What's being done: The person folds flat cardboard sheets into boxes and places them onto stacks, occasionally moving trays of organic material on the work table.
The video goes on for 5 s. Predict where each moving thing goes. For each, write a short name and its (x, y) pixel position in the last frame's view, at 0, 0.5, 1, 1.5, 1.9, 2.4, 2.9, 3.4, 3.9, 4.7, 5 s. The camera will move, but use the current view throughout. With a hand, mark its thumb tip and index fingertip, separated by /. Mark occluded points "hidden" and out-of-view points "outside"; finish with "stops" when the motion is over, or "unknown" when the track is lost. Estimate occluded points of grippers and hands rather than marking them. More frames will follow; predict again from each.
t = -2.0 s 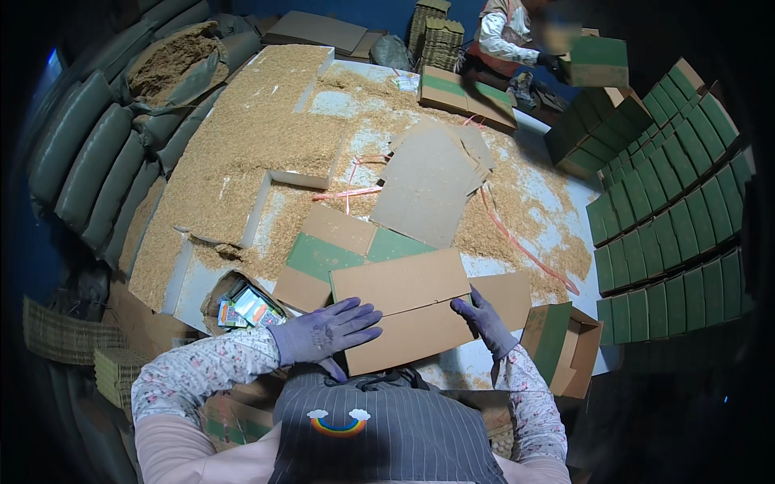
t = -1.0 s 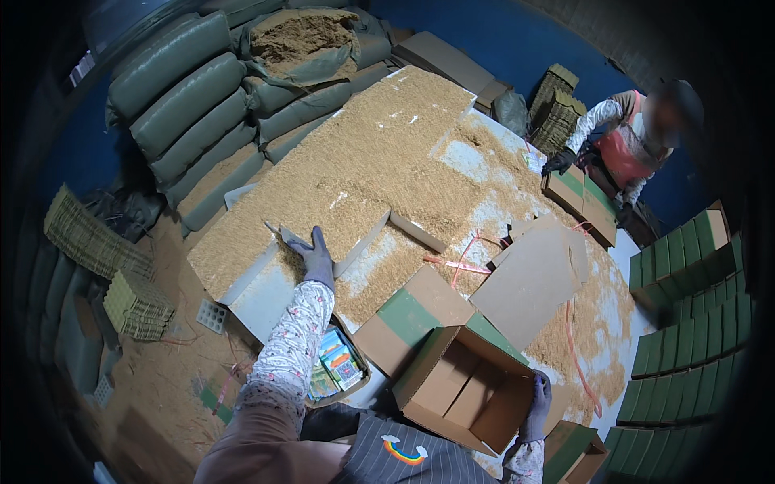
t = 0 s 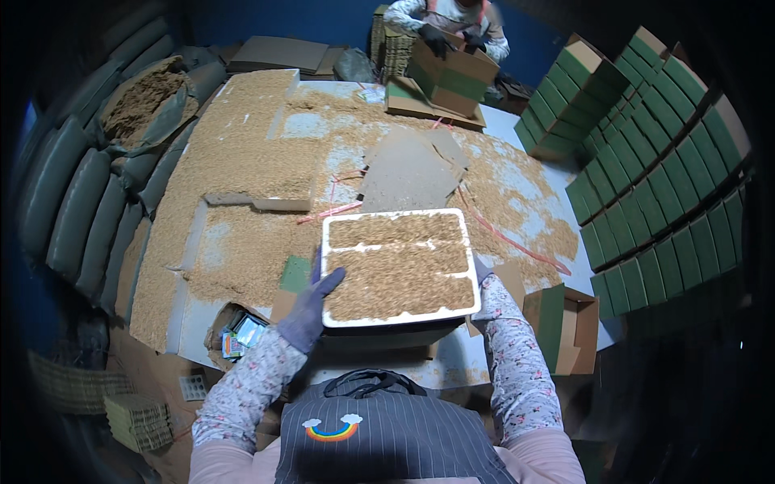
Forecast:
green and brown cardboard box: (394, 333) (366, 312) (366, 312) (366, 312) (366, 312) (366, 312) (368, 306) (567, 395) (592, 364) (560, 327) (560, 327)
green and brown cardboard box: (297, 276) (297, 276) (297, 276) (297, 276) (297, 276) (297, 276) (297, 276) (297, 276) (297, 276) (363, 308) (381, 306)
white foam tray of husks: (397, 266) (375, 307) (346, 322) (346, 322) (346, 322) hidden hidden hidden hidden hidden hidden
brown cardboard insert sheet: (511, 284) (511, 284) (495, 299) (498, 254) (336, 272) (358, 310) (369, 311) (563, 400) (584, 362) (575, 329) (575, 329)
left hand: (337, 271)/(330, 249) (331, 317)/(302, 294) (259, 347)/(242, 339) (243, 332)/(239, 324) (325, 332)/(328, 313) (326, 324)/(332, 317) (330, 311)/(306, 295) (517, 266)/(519, 258) (533, 319)/(526, 307) (368, 353)/(344, 319) (372, 372)/(375, 334)
right hand: (439, 239)/(428, 245) (457, 270)/(461, 257) (506, 287)/(508, 280) (528, 256)/(532, 236) (399, 310)/(374, 290) (383, 329)/(373, 314) (397, 307)/(417, 292) (548, 438)/(544, 423) (558, 420)/(553, 409) (468, 357)/(466, 351) (471, 323)/(476, 316)

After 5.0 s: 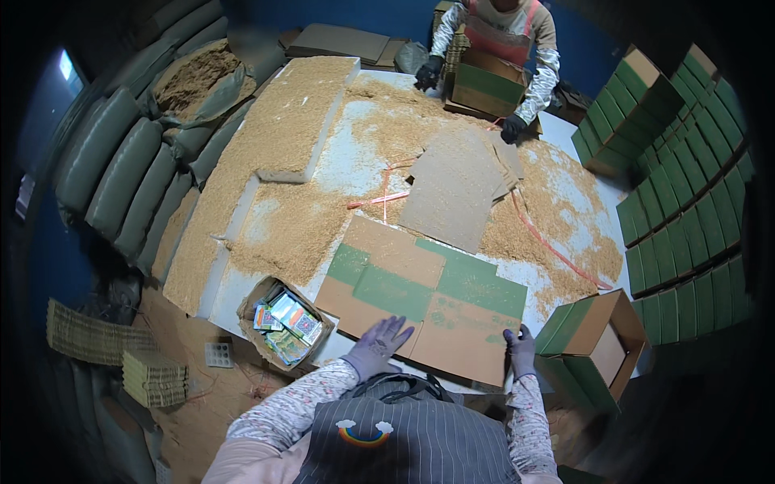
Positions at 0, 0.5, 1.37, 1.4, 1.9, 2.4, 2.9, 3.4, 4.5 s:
green and brown cardboard box: (421, 299) (414, 286) (408, 311) (408, 309) (384, 287) (390, 269) (428, 290) (415, 291) (468, 299)
white foam tray of husks: (194, 273) (194, 273) (194, 273) (194, 273) (194, 273) (194, 273) (194, 273) (202, 278) (397, 300)
left hand: (400, 364)/(410, 327) (390, 272)/(394, 262) (396, 251)/(422, 231) (395, 253)/(421, 231) (341, 314)/(352, 262) (351, 230)/(357, 224) (213, 258)/(196, 252) (194, 294)/(192, 315) (354, 302)/(340, 271)
right hand: (506, 331)/(513, 324) (490, 301)/(494, 277) (487, 367)/(466, 328) (483, 370)/(464, 324) (464, 286)/(462, 269) (499, 246)/(490, 220) (508, 256)/(503, 252) (507, 252)/(500, 251) (475, 263)/(467, 265)

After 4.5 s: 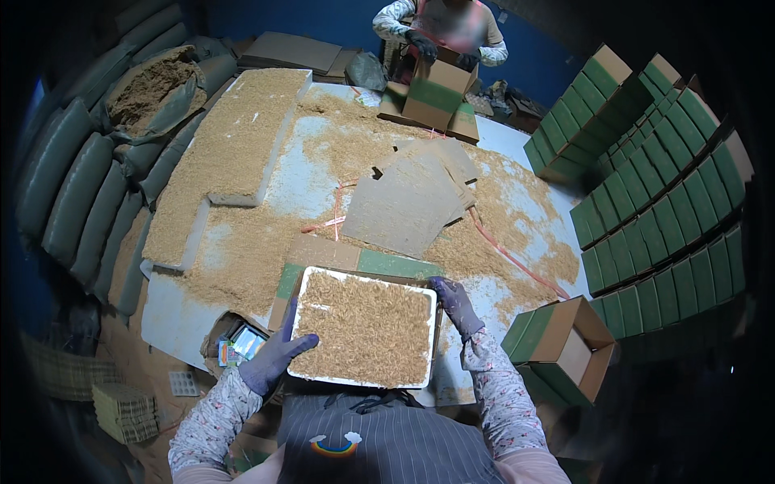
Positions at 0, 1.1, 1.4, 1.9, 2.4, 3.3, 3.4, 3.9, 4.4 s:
green and brown cardboard box: (434, 321) (367, 331) (367, 331) (367, 331) (367, 331) (514, 454) (547, 471) (602, 350) (590, 342)
green and brown cardboard box: (357, 260) (357, 260) (357, 260) (357, 260) (357, 260) (357, 260) (357, 260) (357, 260) (368, 320)
white foam tray of husks: (363, 328) (350, 336) (350, 336) (350, 336) hidden hidden hidden hidden hidden
brown cardboard insert sheet: (400, 206) (426, 204) (459, 231) (377, 301) (371, 330) (517, 463) (552, 473) (597, 354) (602, 358)
left hand: (321, 334)/(302, 300) (273, 354)/(253, 337) (253, 349)/(247, 346) (292, 301)/(286, 285) (319, 301)/(327, 279) (512, 329)/(493, 303) (541, 335)/(510, 308) (529, 322)/(509, 328) (386, 368)/(372, 334)
right hand: (436, 282)/(428, 283) (474, 220)/(473, 212) (507, 265)/(507, 253) (424, 356)/(413, 346) (444, 331)/(445, 318) outside/(499, 472) outside/(524, 480) (596, 377)/(584, 371) (470, 371)/(472, 367)

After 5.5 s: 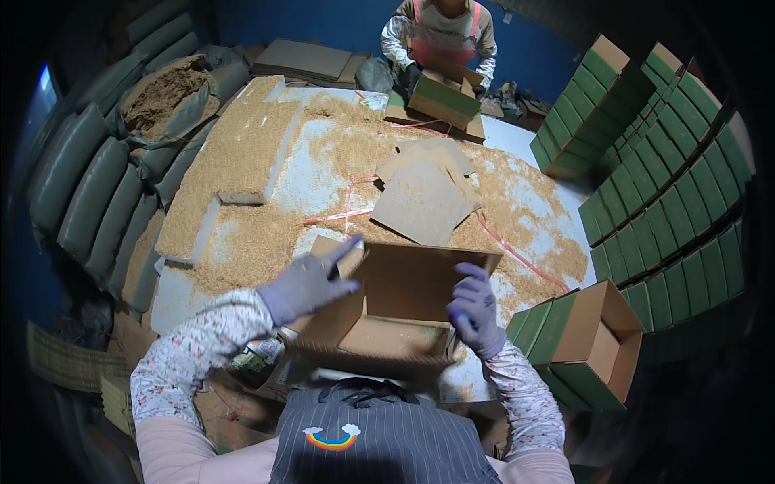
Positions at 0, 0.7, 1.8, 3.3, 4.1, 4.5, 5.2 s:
green and brown cardboard box: (394, 302) (401, 329) (393, 320) (363, 317) stops
white foam tray of husks: (185, 225) (185, 225) (196, 227) (366, 329) (363, 322) (363, 322) hidden
brown cardboard insert sheet: (421, 203) (421, 203) (421, 203) (421, 203) (421, 191) (484, 240) (364, 319)
left hand: (358, 294)/(358, 250) (359, 358)/(379, 313) (185, 249)/(172, 257) (328, 322)/(310, 300) (257, 327)/(252, 305) (234, 307)/(238, 294) (344, 324)/(349, 316)
right hand: (436, 319)/(444, 319) (446, 322)/(454, 302) (476, 304)/(469, 299) (438, 248)/(438, 242) (475, 207)/(472, 194) (533, 292)/(538, 276) (393, 355)/(389, 344)

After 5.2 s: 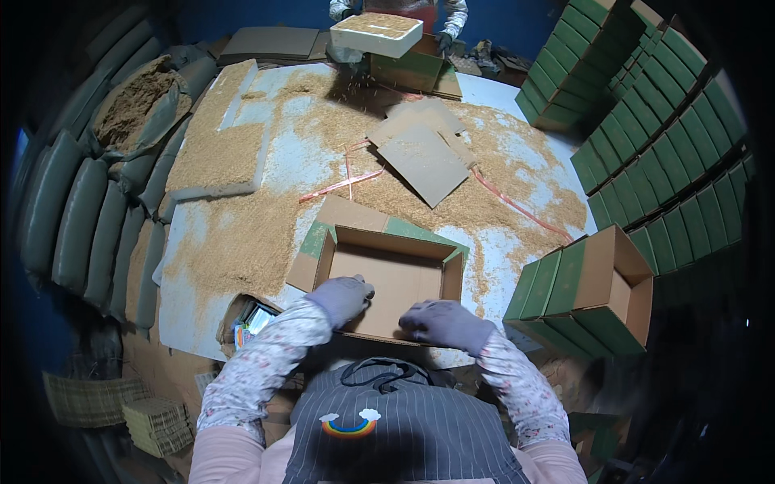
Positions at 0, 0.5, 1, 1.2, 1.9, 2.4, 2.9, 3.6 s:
green and brown cardboard box: (390, 284) (384, 293) (560, 415) (642, 405) (630, 279) stops
green and brown cardboard box: (345, 221) (345, 221) (345, 221) (345, 221) (383, 264) (408, 277) (383, 263) (413, 275)
brown cardboard insert sheet: (385, 290) (383, 296) (575, 417) (654, 406) (649, 288) stops
left hand: (362, 299)/(366, 289) (352, 289)/(334, 277) (529, 270)/(509, 241) (584, 284)/(547, 259) (410, 288)/(385, 259) (360, 328)/(367, 301) (349, 252)/(347, 246) (385, 248)/(396, 218)
right hand: (417, 324)/(411, 312) (416, 294)/(429, 280) (559, 446)/(551, 429) (624, 431)/(619, 414) (546, 365)/(539, 366) (498, 292)/(502, 280) (463, 274)/(461, 255) (472, 337)/(454, 299)

